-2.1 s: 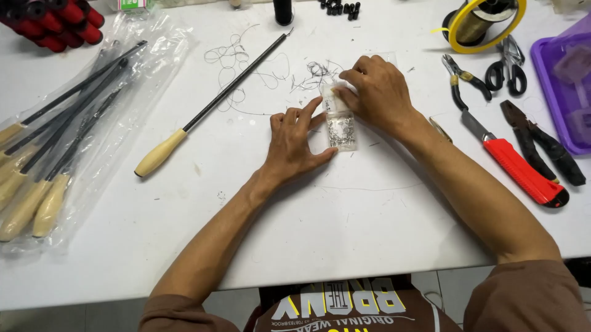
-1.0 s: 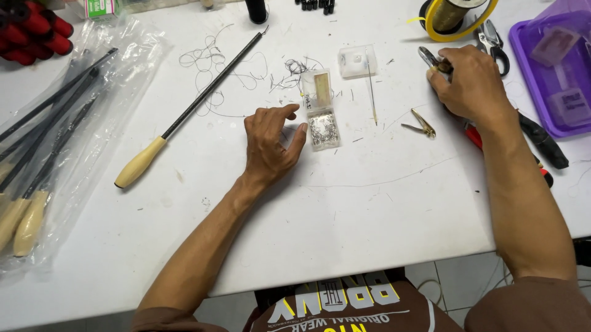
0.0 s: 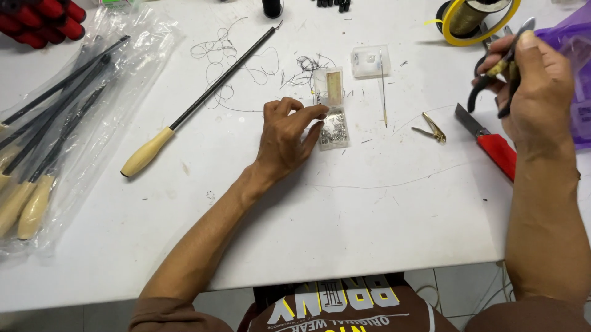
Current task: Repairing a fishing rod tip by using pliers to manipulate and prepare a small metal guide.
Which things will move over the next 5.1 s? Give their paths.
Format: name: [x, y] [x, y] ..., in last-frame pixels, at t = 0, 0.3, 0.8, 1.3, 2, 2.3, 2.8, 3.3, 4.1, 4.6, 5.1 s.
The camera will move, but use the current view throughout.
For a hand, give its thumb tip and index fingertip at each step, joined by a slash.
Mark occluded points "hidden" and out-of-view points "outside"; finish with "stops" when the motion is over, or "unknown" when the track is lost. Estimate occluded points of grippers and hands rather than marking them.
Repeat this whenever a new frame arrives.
small yellow-and-black cutting pliers: [503, 66] [479, 79] [478, 81] [466, 88] [399, 125] [404, 116] [396, 118] [396, 128] [381, 138] [356, 170] [348, 177]
tiny metal guide: hidden hidden hidden hidden hidden [338, 111] [358, 120] [352, 152] [335, 160] stops
left hand: [319, 122]/[324, 111] [330, 110]/[338, 103] [311, 112]/[336, 107] [325, 112]/[339, 105] [325, 116]/[337, 104] [337, 111]/[344, 99] [356, 120]/[365, 102] [346, 157]/[342, 123] [330, 163]/[317, 151] [325, 165]/[308, 156] [329, 167]/[311, 158]
right hand: [526, 33]/[494, 48] [495, 49]/[468, 68] [495, 52]/[466, 74] [475, 59]/[451, 78] [394, 112]/[379, 126] [385, 119]/[376, 120] [366, 128]/[368, 109] [362, 152]/[365, 125] [356, 156]/[348, 136] [345, 178]/[329, 171] [338, 179]/[315, 158]

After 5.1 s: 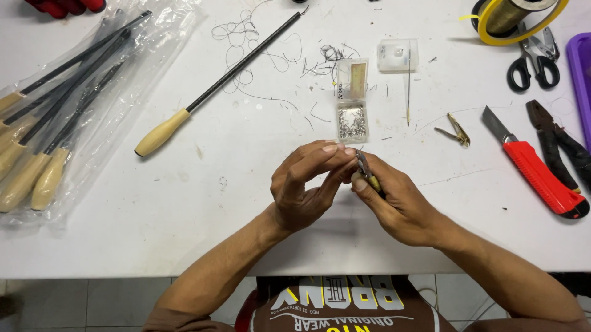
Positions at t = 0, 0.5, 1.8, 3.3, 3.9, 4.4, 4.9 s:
left hand: [352, 162]/[336, 151] [355, 164]/[337, 152] [352, 168]/[333, 148] [353, 168]/[330, 149] [351, 170]/[330, 153] [357, 171]/[323, 137] [357, 155]/[352, 137]
right hand: [358, 175]/[336, 152] [357, 174]/[334, 154] [358, 172]/[339, 164] [357, 171]/[348, 178] [372, 169]/[349, 181] [366, 169]/[357, 193] [345, 175]/[356, 202]

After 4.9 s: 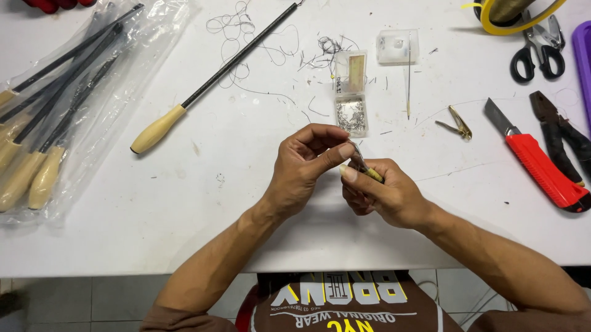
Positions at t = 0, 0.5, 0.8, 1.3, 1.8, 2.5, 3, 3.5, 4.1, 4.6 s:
small yellow-and-black cutting pliers: [365, 168] [363, 162] [367, 149] [365, 134] [365, 132] [368, 131] [368, 131] [400, 120] [404, 118] [411, 115]
tiny metal guide: [353, 143] [355, 137] [361, 123] [359, 107] [359, 104] [362, 102] [360, 98] hidden hidden hidden
left hand: [356, 149]/[351, 132] [356, 140]/[352, 128] [364, 122]/[359, 114] [358, 106]/[354, 100] [359, 105]/[353, 98] [362, 105]/[354, 98] [361, 101]/[357, 90] [316, 107]/[320, 96] [285, 106]/[292, 101] [290, 104]/[292, 97]
right hand: [344, 170]/[355, 198] [341, 165]/[354, 187] [341, 152]/[354, 172] [337, 142]/[352, 157] [340, 140]/[349, 151] [347, 135]/[350, 147] [350, 137]/[350, 152] [380, 123]/[374, 140] [384, 120]/[379, 137] [388, 118]/[382, 134]

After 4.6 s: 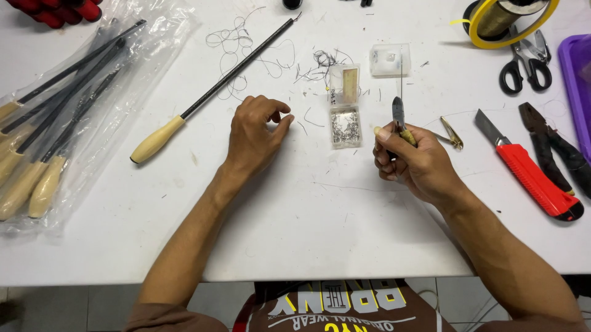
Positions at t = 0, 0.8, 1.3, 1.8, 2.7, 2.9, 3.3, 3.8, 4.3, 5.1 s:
small yellow-and-black cutting pliers: [402, 129] [412, 126] [414, 126] [414, 125] [414, 126] [414, 126] [393, 131] [386, 123] [384, 123] [395, 122]
tiny metal guide: hidden hidden hidden hidden hidden hidden [355, 113] [362, 118] [358, 117] [361, 131]
left hand: [286, 117]/[287, 110] [337, 124]/[357, 110] [339, 116]/[356, 106] [344, 120]/[363, 108] [345, 114]/[364, 104] [346, 114]/[364, 102] [350, 114]/[356, 98] [359, 117]/[360, 103] [356, 114]/[354, 100] [354, 121]/[361, 108]
right hand: [380, 131]/[375, 147] [389, 127]/[385, 142] [390, 127]/[386, 141] [391, 127]/[386, 140] [390, 128]/[385, 141] [390, 128]/[384, 141] [366, 134]/[360, 137] [357, 131]/[355, 129] [355, 131]/[355, 131] [368, 134]/[363, 133]

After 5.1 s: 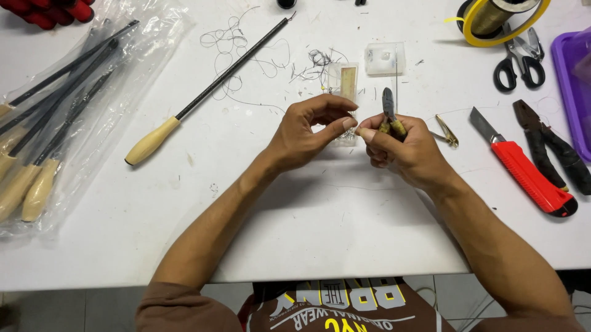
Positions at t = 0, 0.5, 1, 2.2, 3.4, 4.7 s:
small yellow-and-black cutting pliers: [391, 121] [382, 150] [376, 153] [348, 178] [355, 179] [351, 182]
tiny metal guide: [356, 130] [357, 173] [345, 167] [334, 158] stops
left hand: [350, 120]/[357, 107] [356, 179]/[361, 170] [340, 164]/[347, 161] [323, 163]/[331, 158] [330, 167]/[322, 156] [333, 169]/[319, 159]
right hand: [364, 133]/[359, 132] [364, 173]/[360, 176] [355, 172]/[350, 172] [337, 177]/[317, 176] [343, 177]/[337, 193] [340, 179]/[324, 183]

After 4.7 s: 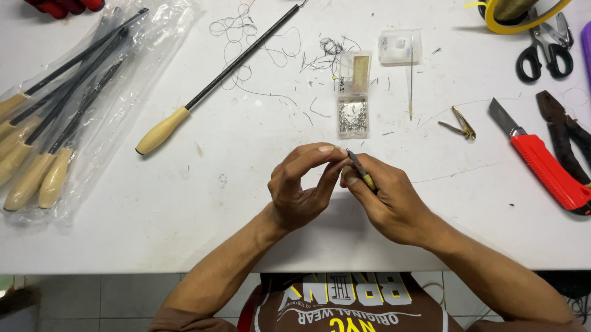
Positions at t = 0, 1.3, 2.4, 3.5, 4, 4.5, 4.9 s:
small yellow-and-black cutting pliers: [363, 173] [366, 176] [366, 169] [372, 148] [370, 133] stops
tiny metal guide: [348, 152] [351, 156] [354, 144] [364, 120] [364, 105] stops
left hand: [345, 160]/[332, 149] [345, 166]/[331, 154] [353, 152]/[356, 141] [367, 124]/[367, 120] [365, 108]/[362, 109] [364, 105]/[355, 106] [365, 107]/[360, 100]
right hand: [352, 170]/[335, 174] [354, 168]/[350, 187] [341, 175]/[348, 194] [341, 154]/[356, 167] [342, 131]/[354, 144] [345, 127]/[360, 141] [345, 133]/[357, 145]

